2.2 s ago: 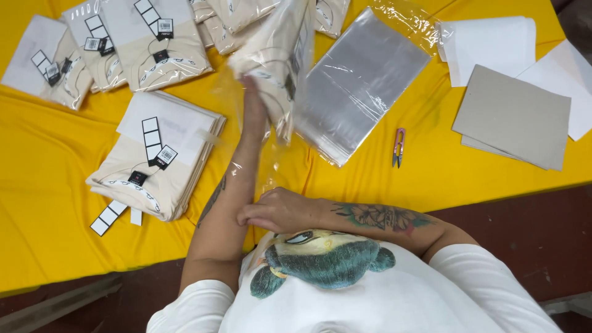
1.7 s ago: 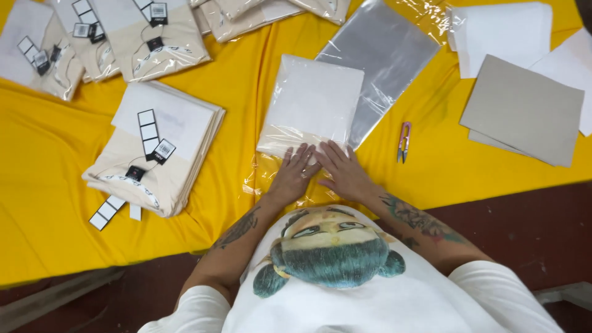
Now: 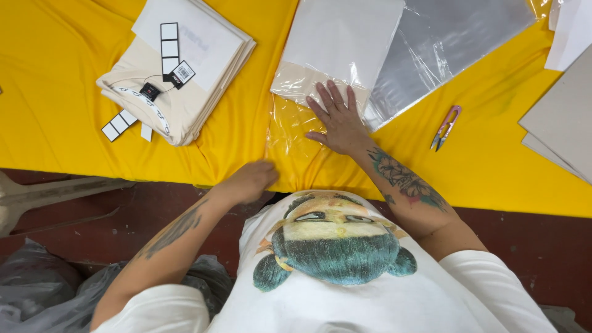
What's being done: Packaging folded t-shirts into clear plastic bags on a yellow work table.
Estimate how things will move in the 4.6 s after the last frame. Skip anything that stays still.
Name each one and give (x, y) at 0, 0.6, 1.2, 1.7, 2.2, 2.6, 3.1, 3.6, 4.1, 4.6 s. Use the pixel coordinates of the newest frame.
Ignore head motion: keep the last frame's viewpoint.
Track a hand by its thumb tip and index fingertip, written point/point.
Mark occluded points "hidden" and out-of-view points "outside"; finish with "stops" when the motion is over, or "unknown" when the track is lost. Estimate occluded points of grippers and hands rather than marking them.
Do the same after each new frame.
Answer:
folded cream t-shirt in clear bag: (335, 51) (339, 51) (339, 51) (347, 62) (349, 66) (348, 66) (353, 66) (355, 63) (349, 57) (353, 51)
left hand: (267, 183)/(270, 184) (191, 218)/(192, 204) (233, 157)/(242, 149) (274, 136)/(292, 128) (370, 122)/(382, 107) (320, 144)/(335, 131) (294, 132)/(305, 124) (298, 89)/(301, 90) (300, 90)/(298, 91) (343, 89)/(346, 70)

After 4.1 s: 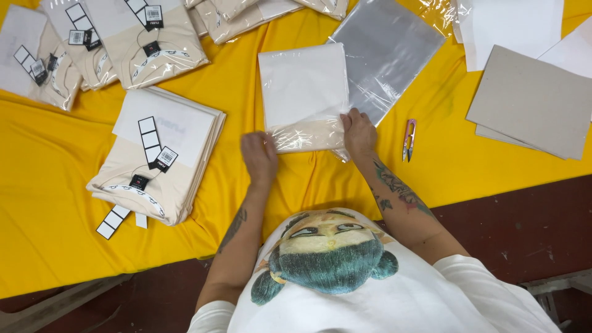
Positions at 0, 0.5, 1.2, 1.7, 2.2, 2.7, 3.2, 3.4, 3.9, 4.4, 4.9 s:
folded cream t-shirt in clear bag: (304, 98) (305, 92) (213, 11) (121, 15) stops
folded cream t-shirt with tags: (155, 154) (155, 154) (155, 154) (155, 154) (163, 147) (160, 148) (158, 147) (160, 147) (214, 161) (262, 173) (262, 174)
clear plastic bag: (387, 56) (387, 56) (387, 56) (387, 56) (387, 56) (387, 56) (387, 56) (387, 56) (387, 56) (363, 65) (355, 69)
left hand: (270, 136)/(269, 138) (307, 126)/(305, 109) (188, 53)/(179, 44) (143, 66)/(138, 66) (119, 152)/(103, 149) (127, 120)/(119, 119) (120, 125)/(122, 132) (121, 129)/(118, 128) (184, 130)/(181, 111) (249, 149)/(238, 131) (282, 127)/(281, 117)
right hand: (343, 114)/(349, 120) (343, 111)/(354, 112) (310, 92)/(310, 87) (314, 123)/(322, 119) (295, 109)/(300, 107) (191, 107)/(201, 106) (171, 119)/(179, 115) (171, 153)/(177, 150) (244, 171)/(243, 157) (329, 140)/(335, 132) (336, 122)/(333, 127)

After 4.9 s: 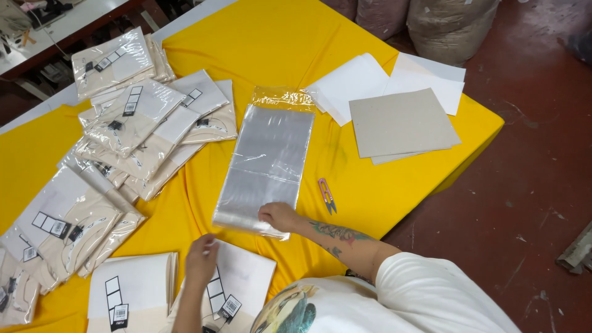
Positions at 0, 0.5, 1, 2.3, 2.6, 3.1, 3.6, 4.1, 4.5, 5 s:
folded cream t-shirt with tags: (231, 291) (231, 291) (231, 291) (231, 291) (231, 291) (237, 294) (225, 278) (245, 260) stops
left hand: (216, 244)/(214, 236) (254, 206)/(256, 207) (250, 200)/(253, 200) (237, 223)/(235, 220) (213, 238)/(193, 229) (214, 256)/(206, 241) (200, 240)/(198, 230) (196, 245)/(196, 241) (239, 248)/(237, 230) (254, 245)/(261, 235)
right hand: (260, 216)/(261, 221) (268, 192)/(266, 194) (266, 185)/(265, 187) (246, 200)/(237, 196) (228, 237)/(218, 232) (215, 233)/(208, 228) (241, 249)/(230, 245) (272, 229)/(271, 229) (266, 228)/(263, 228) (270, 233)/(273, 220)

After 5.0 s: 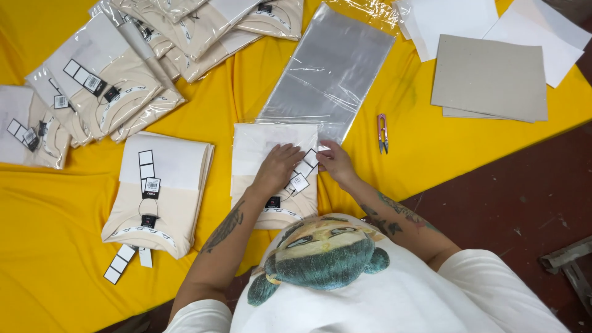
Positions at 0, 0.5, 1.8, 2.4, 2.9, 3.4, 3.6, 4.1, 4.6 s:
folded cream t-shirt with tags: (275, 176) (272, 173) (263, 172) (263, 177) (267, 177) (258, 180) (254, 177) (269, 137) (282, 110)
clear plastic bag: (319, 97) (305, 102) (283, 124) (275, 133) (271, 153) (262, 170) (258, 171) (270, 142) (281, 123)
left hand: (295, 162)/(305, 153) (240, 153)/(244, 152) (272, 170)/(257, 163) (250, 166)/(246, 151) (237, 182)/(241, 183) (224, 241)/(218, 240) (251, 231)/(249, 219) (261, 178)/(261, 170) (270, 126)/(279, 122)
right hand: (316, 155)/(320, 143) (308, 166)/(319, 147) (290, 146)/(289, 144) (276, 151)/(276, 148) (277, 189)/(279, 187) (275, 217)/(279, 212) (264, 209)/(265, 208) (252, 229)/(245, 228) (246, 236)/(244, 234)

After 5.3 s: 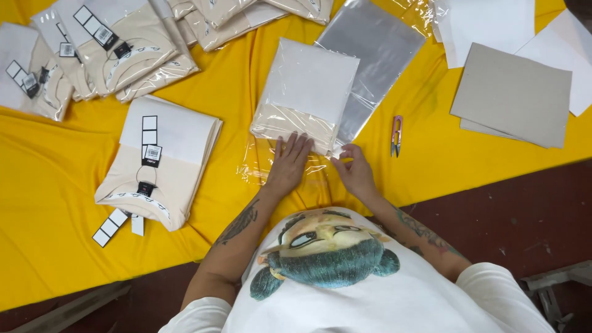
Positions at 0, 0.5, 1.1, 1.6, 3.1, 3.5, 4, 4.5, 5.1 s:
folded cream t-shirt with tags: (305, 96) (308, 98) (324, 124) (322, 123) (326, 121) (322, 104) (316, 85) (318, 86) (318, 79)
clear plastic bag: (302, 109) (306, 110) (315, 132) (313, 131) (317, 130) (314, 116) (315, 97) (317, 98) (316, 92)
left hand: (303, 157)/(315, 142) (286, 160)/(295, 144) (266, 143)/(261, 136) (262, 149)/(250, 136) (268, 129)/(266, 132) (227, 168)/(226, 160) (269, 165)/(271, 162) (294, 173)/(294, 172) (217, 276)/(223, 268)
right hand: (333, 160)/(340, 148) (315, 163)/(317, 142) (292, 161)/(289, 138) (291, 169)/(293, 142) (305, 143)/(311, 119) (300, 146)/(295, 123) (311, 164)/(307, 147) (306, 157)/(304, 142) (321, 139)/(309, 133)

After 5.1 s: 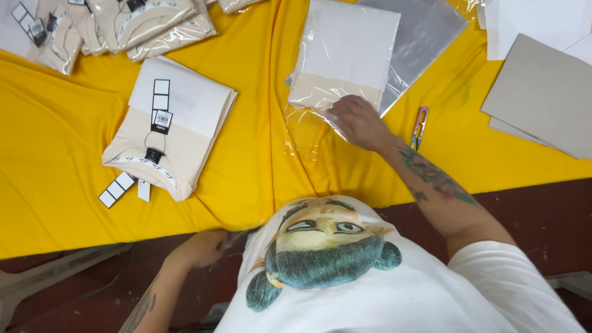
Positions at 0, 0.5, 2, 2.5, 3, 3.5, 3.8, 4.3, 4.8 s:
folded cream t-shirt with tags: (344, 57) (348, 64) (340, 112) (336, 112) (339, 113) (334, 109) (335, 107) (338, 105) (343, 100)
clear plastic bag: (340, 71) (344, 78) (340, 122) (336, 120) (338, 117) (334, 109) (335, 107) (338, 105) (344, 100)
left hand: (219, 252)/(225, 244) (277, 166)/(286, 152) (301, 171)/(316, 165) (313, 186)/(316, 177) (312, 180)/(314, 178) (287, 145)/(293, 146) (290, 144)/(286, 149) (343, 146)/(346, 127) (321, 133)/(319, 114)
right hand: (339, 123)/(327, 115) (362, 158)/(362, 155) (380, 178)/(373, 173) (385, 160)/(377, 157) (386, 155)/(379, 157) (383, 135)/(381, 140) (381, 130)/(379, 135) (383, 128)/(382, 132) (336, 153)/(350, 117)

